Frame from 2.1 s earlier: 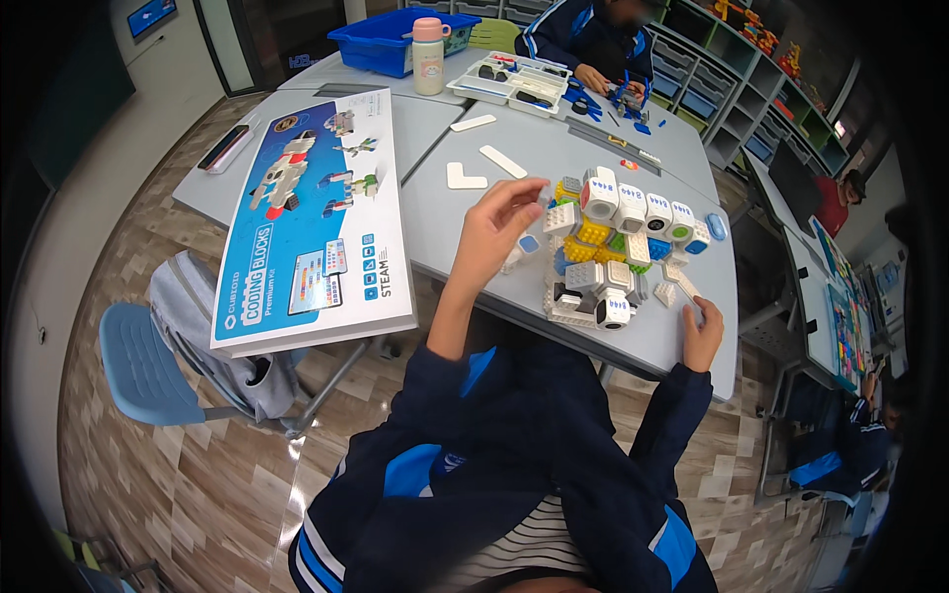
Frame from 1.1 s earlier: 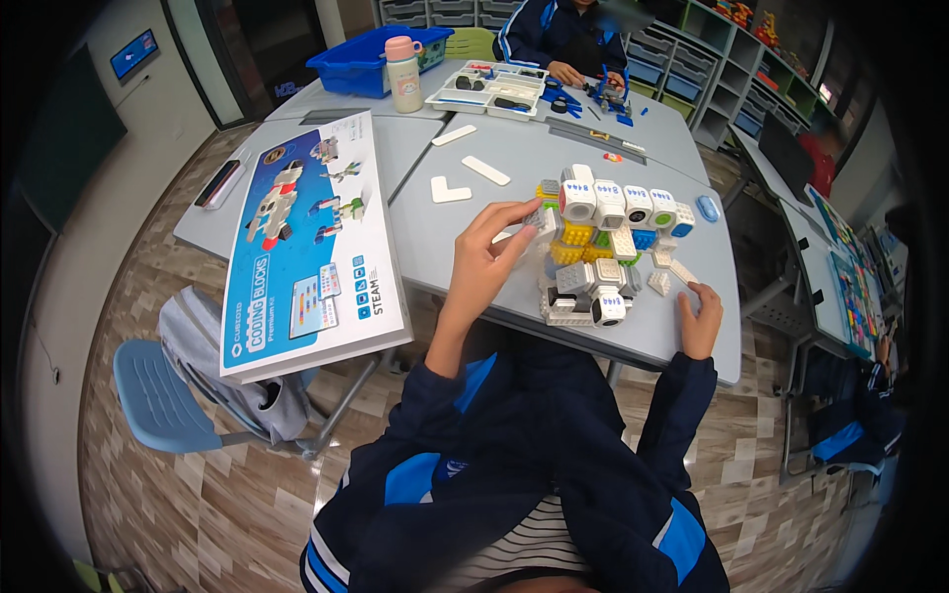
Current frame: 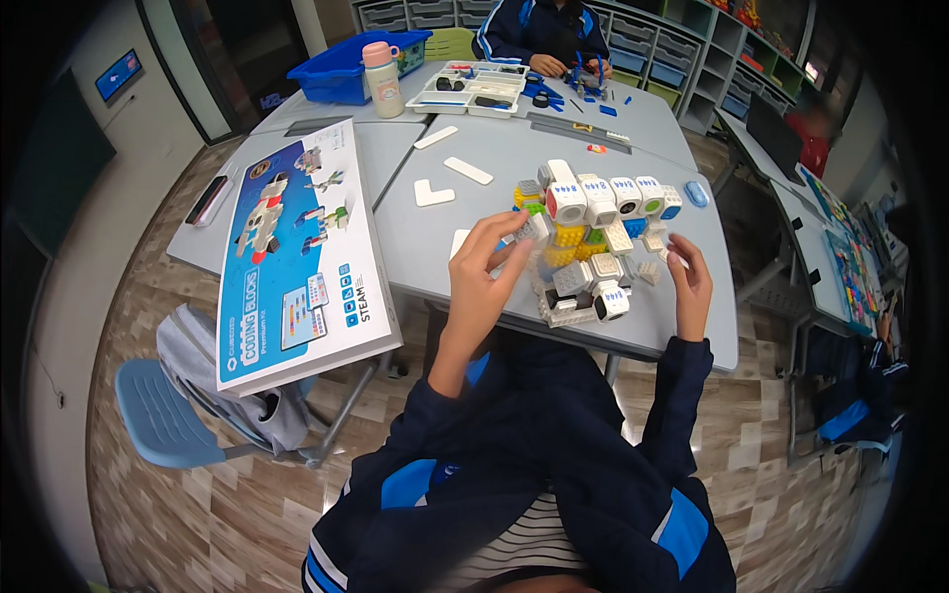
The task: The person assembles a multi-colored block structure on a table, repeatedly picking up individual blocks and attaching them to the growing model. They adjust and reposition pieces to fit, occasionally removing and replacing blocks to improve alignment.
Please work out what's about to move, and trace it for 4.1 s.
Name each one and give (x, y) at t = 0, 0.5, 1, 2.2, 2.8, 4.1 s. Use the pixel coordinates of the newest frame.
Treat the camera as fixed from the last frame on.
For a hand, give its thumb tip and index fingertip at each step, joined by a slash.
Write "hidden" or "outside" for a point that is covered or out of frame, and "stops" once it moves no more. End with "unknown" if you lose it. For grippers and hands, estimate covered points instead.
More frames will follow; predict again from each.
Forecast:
white cube block with blue face: (500, 248) (500, 248) hidden (466, 232) (485, 203) (486, 202)
left hand: (528, 243)/(529, 213) (531, 245)/(532, 218) (532, 250)/(531, 213) (503, 231)/(488, 211) (527, 226)/(511, 203) (497, 211)/(489, 180)
right hand: (667, 256)/(674, 234) (627, 225)/(638, 199) stops

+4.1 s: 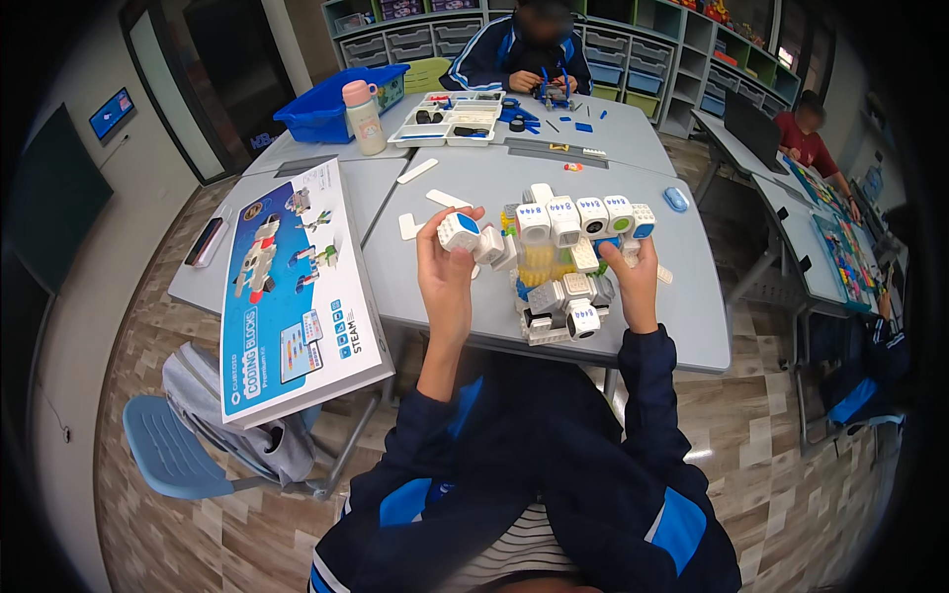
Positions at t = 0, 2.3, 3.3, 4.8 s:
multi-colored block robot model: (565, 256) (563, 257) hidden (563, 230)
white cube block with blue face: (460, 233) (454, 236) (451, 233) (458, 186)
left hand: (469, 241)/(462, 211) (451, 252)/(435, 215) (456, 243)/(436, 207) (498, 208)/(498, 190)

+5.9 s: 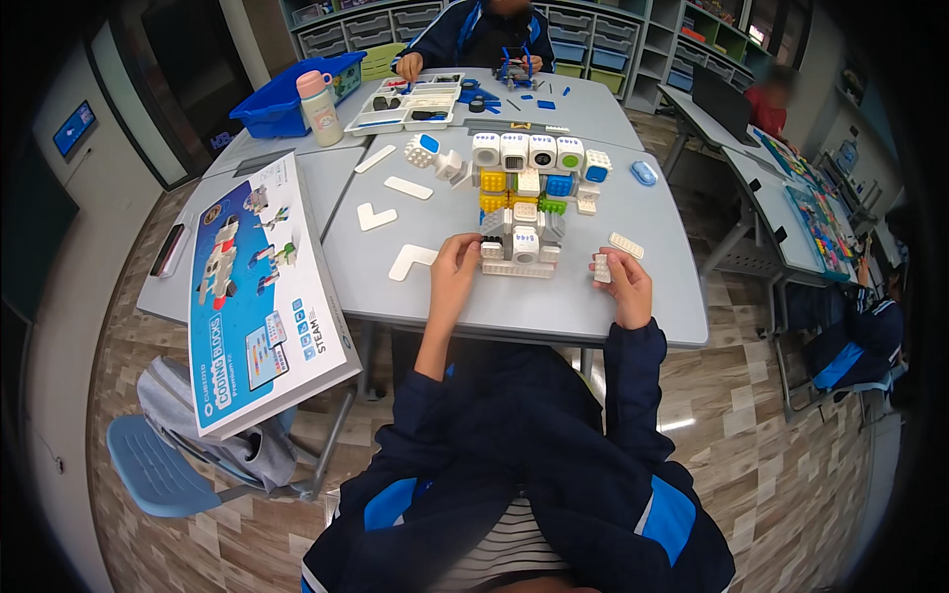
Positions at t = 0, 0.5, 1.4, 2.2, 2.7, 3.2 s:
right hand: (610, 256)/(601, 248) (596, 267)/(600, 244) (595, 265)/(594, 245) (596, 268)/(591, 246) (588, 273)/(590, 250) (586, 276)/(589, 252)

